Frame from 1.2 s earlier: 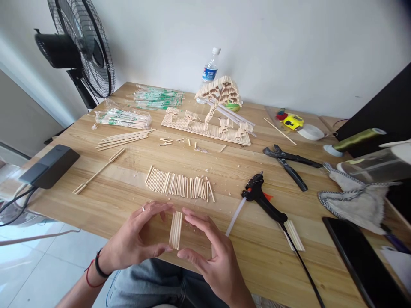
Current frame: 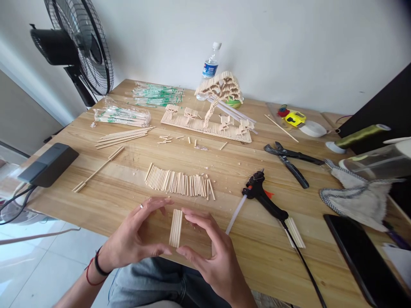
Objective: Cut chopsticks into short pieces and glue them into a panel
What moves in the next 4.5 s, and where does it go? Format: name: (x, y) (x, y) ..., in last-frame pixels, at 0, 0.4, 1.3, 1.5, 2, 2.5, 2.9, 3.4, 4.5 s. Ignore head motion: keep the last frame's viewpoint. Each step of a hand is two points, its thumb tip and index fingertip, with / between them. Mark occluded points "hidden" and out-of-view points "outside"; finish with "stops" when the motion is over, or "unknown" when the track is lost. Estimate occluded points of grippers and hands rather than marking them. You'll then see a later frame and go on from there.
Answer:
small panel of glued chopstick pieces: (175, 228) (175, 229) (174, 230) (172, 224) stops
left hand: (172, 255)/(171, 202) (170, 247)/(174, 204) (171, 247)/(177, 208) (170, 240)/(174, 204) (170, 237)/(173, 203) stops
right hand: (180, 245)/(184, 218) (180, 245)/(182, 219) (179, 244)/(180, 219) (179, 245)/(182, 217) (189, 235)/(189, 244) (183, 240)/(192, 246) (187, 238)/(188, 245) (186, 239)/(188, 244) (190, 235)/(189, 243)

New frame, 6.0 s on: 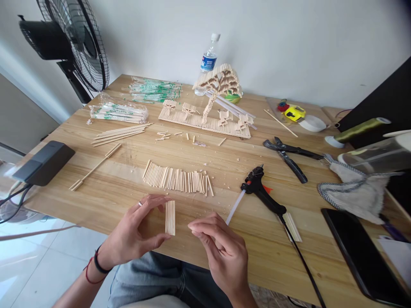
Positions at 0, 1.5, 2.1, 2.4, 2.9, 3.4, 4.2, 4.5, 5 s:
small panel of glued chopstick pieces: (170, 218) (169, 217) (162, 226) (161, 228) (162, 226) (163, 227) (162, 226) (146, 223) (123, 224)
left hand: (168, 234)/(171, 199) (167, 232)/(170, 198) (157, 237)/(165, 210) (156, 238)/(166, 210) (164, 237)/(169, 211) (160, 236)/(167, 212) (161, 238)/(166, 211) (150, 232)/(150, 210) (129, 231)/(119, 216)
right hand: (198, 227)/(189, 231) (206, 222)/(205, 235) (189, 221)/(184, 217) (173, 238)/(169, 216) (171, 237)/(167, 215) (172, 233)/(166, 214) (214, 209)/(211, 220) (167, 186)/(162, 174) (141, 177)/(139, 157)

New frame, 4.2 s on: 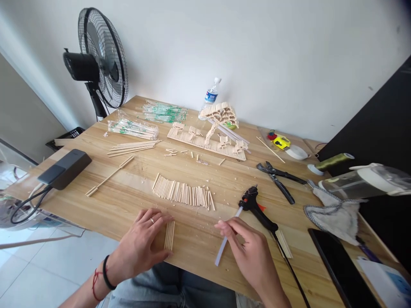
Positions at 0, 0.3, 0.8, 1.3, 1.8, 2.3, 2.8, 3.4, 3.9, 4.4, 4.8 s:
small panel of glued chopstick pieces: (170, 235) (158, 230) (137, 229) (137, 231) (143, 254) (143, 254) (167, 239) (177, 232) (180, 232) (178, 218) (177, 217)
black hot glue gun: (254, 208) (254, 208) (254, 208) (254, 208) (254, 208) (254, 208) (254, 208) (254, 208) (253, 205) (237, 220) (217, 240)
short chopstick piece: hidden hidden hidden hidden hidden (150, 181) (185, 232) (202, 241) stops
left hand: (167, 247)/(175, 221) (160, 239)/(163, 218) (141, 237)/(135, 222) (139, 242)/(136, 219) (152, 290)/(136, 233) (149, 297)/(132, 235) (172, 260)/(169, 223) (168, 241)/(182, 216) (175, 242)/(183, 218) (174, 230)/(178, 207) (172, 227)/(176, 204)
right hand: (219, 220)/(215, 231) (176, 198)/(172, 186) (151, 188)/(151, 169) (152, 186)/(150, 172) (150, 187)/(147, 172) (149, 187)/(145, 172) (189, 238)/(185, 212) (200, 250)/(197, 221) (254, 210)/(255, 202) unknown

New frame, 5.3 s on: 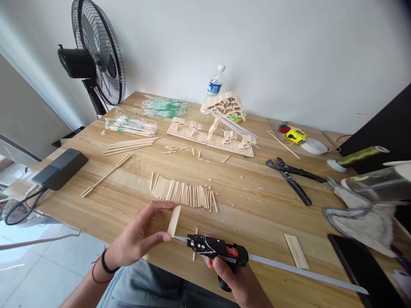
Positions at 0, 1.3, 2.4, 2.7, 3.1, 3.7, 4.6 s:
small panel of glued chopstick pieces: (174, 221) (175, 224) (176, 228) (176, 229) (176, 231) (175, 236) (178, 234)
black hot glue gun: (217, 249) (218, 247) (221, 242) (222, 241) (224, 239) (231, 237) (257, 219)
short chopstick piece: (194, 255) (194, 255) (194, 255) (194, 255) (194, 255) (194, 255) (195, 246)
left hand: (169, 233)/(174, 207) (169, 237)/(175, 209) (169, 242)/(175, 212) (168, 244)/(175, 213) (169, 245)/(175, 213) (168, 251)/(175, 217) (175, 247)/(179, 220)
right hand: (214, 256)/(211, 268) (213, 251)/(207, 263) (215, 244)/(213, 260) (216, 242)/(215, 260) (216, 240)/(217, 260) (229, 239)/(222, 254) (198, 257)/(194, 226)

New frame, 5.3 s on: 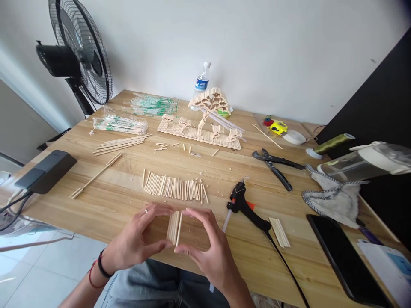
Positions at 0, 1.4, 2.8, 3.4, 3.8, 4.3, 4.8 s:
right hand: (174, 244)/(185, 210) (174, 245)/(183, 211) (176, 240)/(171, 219) (177, 239)/(171, 218) stops

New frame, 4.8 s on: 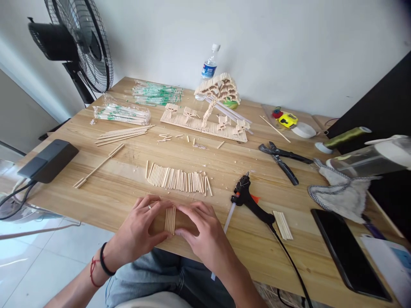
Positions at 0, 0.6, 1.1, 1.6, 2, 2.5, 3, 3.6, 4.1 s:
left hand: (168, 229)/(174, 205) (162, 230)/(170, 203) (163, 228)/(170, 205) (164, 231)/(172, 205) (164, 232)/(173, 205) (159, 223)/(168, 207) (161, 223)/(166, 215) (143, 178)/(148, 159) (146, 174)/(151, 158)
right hand: (180, 226)/(173, 208) (180, 232)/(176, 207) (177, 231)/(174, 204) (181, 229)/(175, 204) (182, 228)/(175, 205) (215, 221)/(205, 217) (222, 223)/(212, 221) stops

